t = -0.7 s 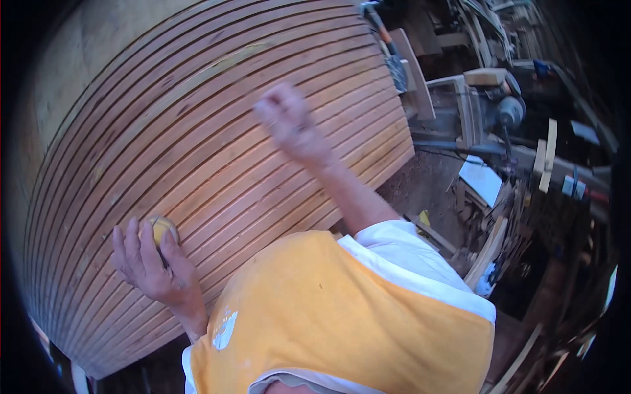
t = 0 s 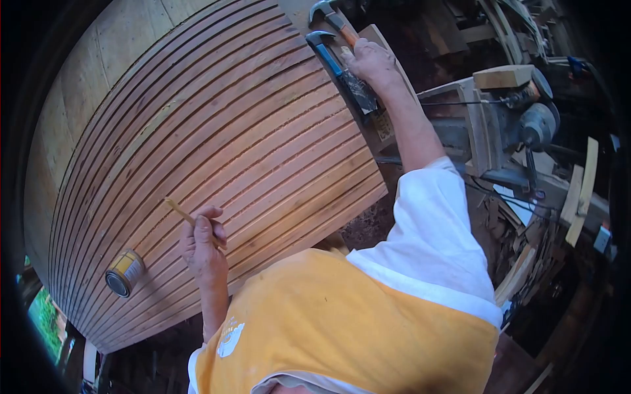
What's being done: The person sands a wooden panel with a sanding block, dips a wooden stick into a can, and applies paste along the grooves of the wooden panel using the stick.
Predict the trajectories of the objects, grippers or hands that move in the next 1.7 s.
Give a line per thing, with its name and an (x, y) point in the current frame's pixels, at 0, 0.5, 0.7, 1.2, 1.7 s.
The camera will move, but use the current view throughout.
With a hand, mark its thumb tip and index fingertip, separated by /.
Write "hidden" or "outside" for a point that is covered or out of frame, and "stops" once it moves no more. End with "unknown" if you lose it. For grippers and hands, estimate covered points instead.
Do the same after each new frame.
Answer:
thin wooden stick: (191, 222) (183, 220) (191, 193) (159, 217) (140, 216)
flat wooden spatula strip: (348, 56) (356, 43) (330, 66) (186, 218) (154, 220)
left hand: (199, 219)/(210, 211) (197, 214)/(202, 203) (217, 198)/(221, 186) (184, 224)/(183, 219) (156, 223)/(153, 221)
right hand: (343, 54)/(359, 49) (358, 27)/(363, 30) (338, 39)/(337, 47) (174, 192)/(181, 200) (148, 228)/(158, 222)

